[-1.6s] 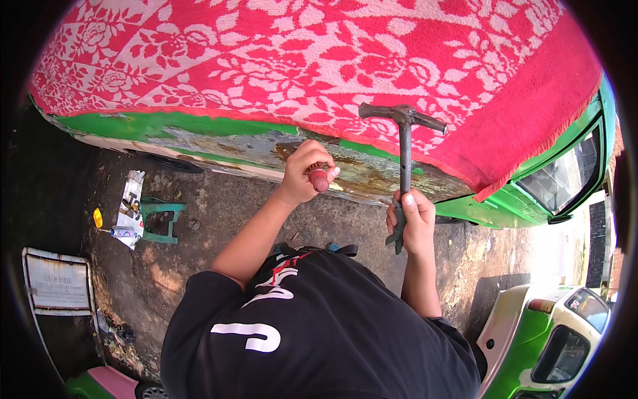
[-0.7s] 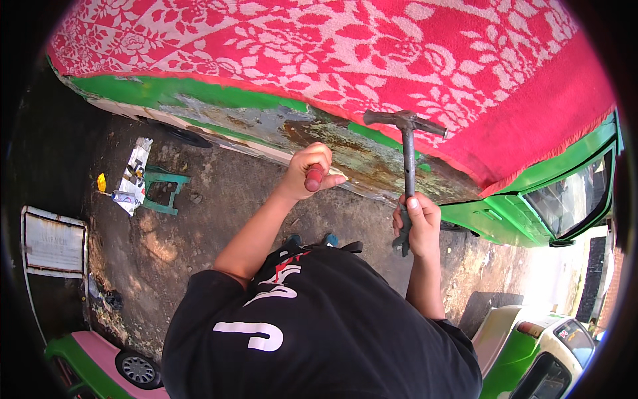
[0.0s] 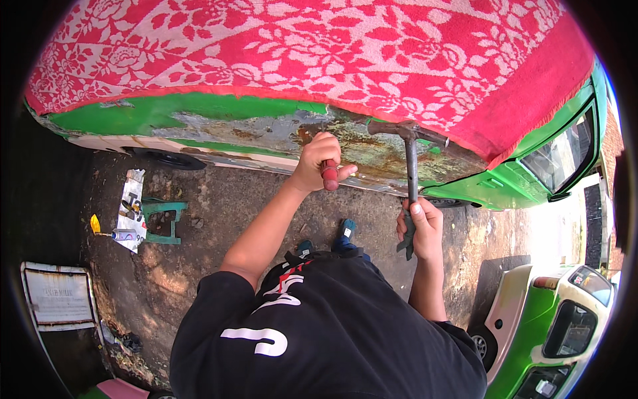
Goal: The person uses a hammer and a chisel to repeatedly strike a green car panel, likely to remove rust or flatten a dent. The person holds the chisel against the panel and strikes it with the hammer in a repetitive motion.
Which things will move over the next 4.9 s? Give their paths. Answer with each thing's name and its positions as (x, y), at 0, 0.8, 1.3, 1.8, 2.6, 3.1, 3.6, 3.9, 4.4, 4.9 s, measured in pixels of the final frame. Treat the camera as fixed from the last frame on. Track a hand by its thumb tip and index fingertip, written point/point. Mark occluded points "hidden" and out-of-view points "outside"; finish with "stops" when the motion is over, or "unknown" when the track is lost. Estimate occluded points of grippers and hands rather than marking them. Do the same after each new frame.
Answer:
metal hammer: (412, 169) (413, 167) (398, 208) (348, 208) (345, 219) (349, 224) (353, 205) (355, 206) (345, 198) (345, 201)
red-handled chisel: (328, 166) (331, 166) (325, 152) (325, 151) (312, 143) (296, 144) (298, 143) (299, 142) (311, 137) (301, 135)
left hand: (354, 172)/(332, 167) (358, 168)/(336, 163) (346, 144)/(329, 148) (346, 142)/(328, 148) (336, 136)/(319, 142) (322, 135)/(308, 144) (325, 137)/(310, 143) (326, 136)/(311, 144) (335, 131)/(319, 139) (328, 129)/(312, 136)
right hand: (413, 203)/(402, 210) (416, 203)/(406, 211) (393, 231)/(395, 228) (368, 226)/(380, 218) (365, 235)/(376, 225) (366, 236)/(376, 224) (368, 227)/(377, 220) (369, 228)/(377, 220) (365, 222)/(378, 213) (362, 225)/(374, 215)

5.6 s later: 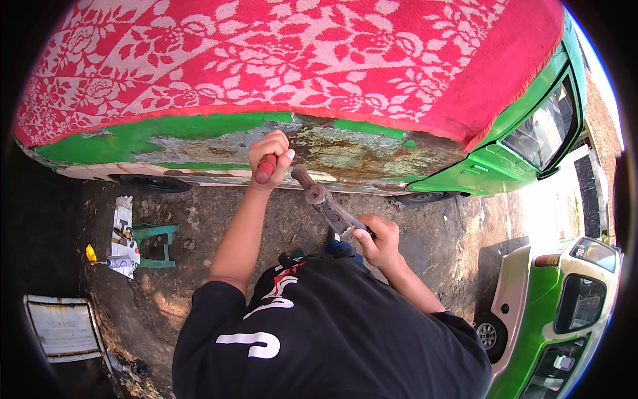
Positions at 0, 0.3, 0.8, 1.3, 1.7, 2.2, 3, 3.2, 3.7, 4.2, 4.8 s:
metal hammer: (336, 209) (350, 198) (341, 199) (340, 230) (334, 223) (311, 200) (312, 191) (331, 186) (376, 164) (372, 164) (328, 151)
red-handled chisel: (268, 162) (269, 155) (272, 157) (281, 149) (280, 149) (277, 145) (263, 137) (263, 139) (256, 124) (264, 129) (272, 115)
left hand: (293, 151)/(279, 160) (295, 147)/(281, 154) (296, 147)/(281, 154) (304, 141)/(286, 147) (303, 139)/(286, 147) (301, 135)/(286, 144) (295, 130)/(279, 140) (290, 125)/(276, 138) (286, 115)/(270, 129) (292, 121)/(276, 133) (296, 113)/(282, 126)
right hand: (349, 231)/(355, 223) (361, 223)/(366, 223) (354, 225)/(360, 218) (346, 236)/(353, 225) (347, 231)/(358, 219) (335, 227)/(347, 216) (336, 225)/(348, 218) (347, 218)/(353, 217) (375, 197)/(373, 205) (372, 196)/(371, 205) (351, 182)/(360, 182)

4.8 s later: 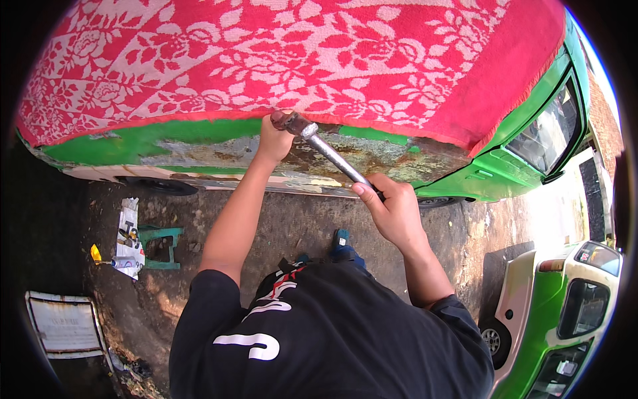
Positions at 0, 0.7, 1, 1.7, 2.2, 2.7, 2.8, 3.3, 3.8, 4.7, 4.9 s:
metal hammer: (333, 158) (375, 157) (374, 162) (374, 170) (370, 174) (334, 225) (346, 242) (326, 202) (376, 188) (350, 200) (350, 199)
red-handled chisel: (278, 121) (267, 138) (269, 145) (299, 181) (298, 174) (291, 159) (291, 159) (286, 147) (271, 166) (285, 173) (287, 173)
left hand: (302, 120)/(288, 132) (295, 132)/(279, 141) (296, 145)/(279, 148) (310, 180)/(298, 175) (310, 173)/(296, 169) (307, 159)/(291, 156) (307, 156)/(291, 155) (303, 151)/(287, 149) (294, 164)/(279, 163) (300, 171)/(286, 167) (302, 173)/(288, 168)
right hand: (354, 189)/(364, 188) (380, 192)/(376, 206) (379, 196)/(376, 208) (379, 203)/(377, 217) (375, 208)/(375, 216) (353, 242)/(364, 231) (352, 243)/(363, 232) (348, 230)/(360, 223) (374, 218)/(374, 224) (359, 229)/(363, 226) (358, 228)/(362, 226)

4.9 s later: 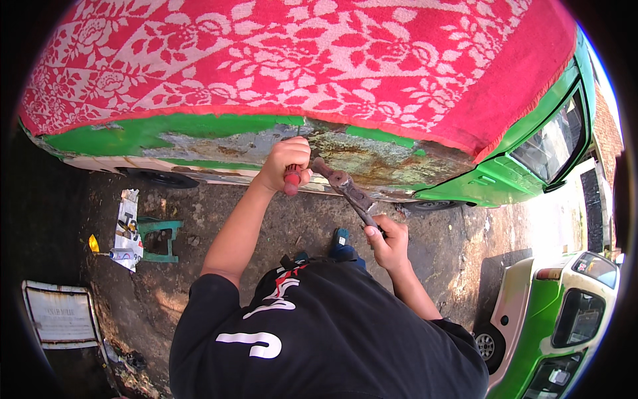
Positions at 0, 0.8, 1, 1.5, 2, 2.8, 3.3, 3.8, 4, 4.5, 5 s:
metal hammer: (355, 199) (353, 200) (348, 205) (341, 221) (344, 215) (348, 229) (350, 238) (357, 253) (335, 219) (350, 221) (351, 222)

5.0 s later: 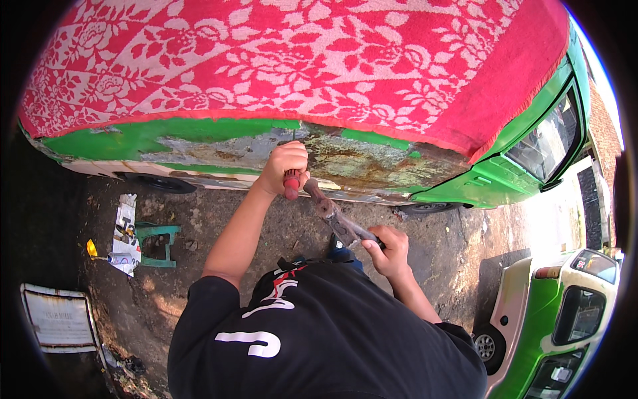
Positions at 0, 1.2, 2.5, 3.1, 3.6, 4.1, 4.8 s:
metal hammer: (347, 223) (331, 234) (343, 226) (351, 240) (337, 221) (357, 244) (350, 223)
right hand: (359, 241)/(367, 236) (347, 250)/(358, 241) (354, 244)/(363, 237) (352, 242)/(363, 235) (349, 243)/(359, 236) (353, 249)/(363, 239) (356, 241)/(362, 235)

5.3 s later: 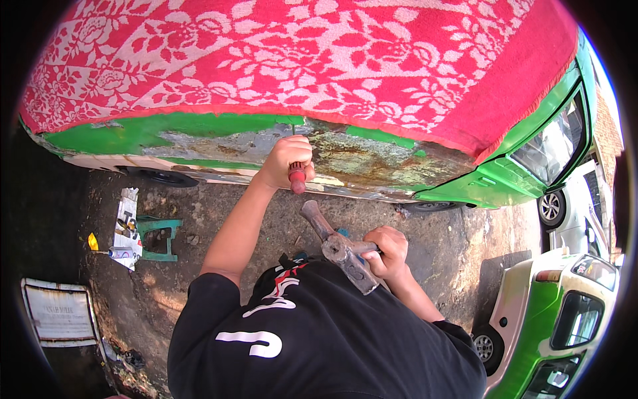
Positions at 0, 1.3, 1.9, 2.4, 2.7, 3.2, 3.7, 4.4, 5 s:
metal hammer: (355, 248) (340, 208) (344, 212) (344, 195) (346, 178) (379, 177) (331, 173) (378, 178) (374, 177)
red-handled chisel: (296, 171) (295, 155) (297, 151) (291, 142) (284, 135) (268, 122) (285, 129) (273, 171) (278, 169)
left hand: (309, 168)/(296, 163) (310, 155)/(294, 152) (310, 149)/(295, 146) (311, 143)/(293, 141) (304, 135)/(288, 138) (293, 125)/(278, 130) (306, 135)/(292, 134) (297, 164)/(280, 166) (299, 165)/(284, 163)
right hand: (354, 248)/(364, 238) (356, 232)/(364, 227) (352, 229)/(359, 226) (350, 226)/(359, 223) (356, 212)/(364, 220) (373, 210)/(371, 221) (351, 207)/(361, 209) (375, 212)/(374, 221) (373, 210)/(373, 219)

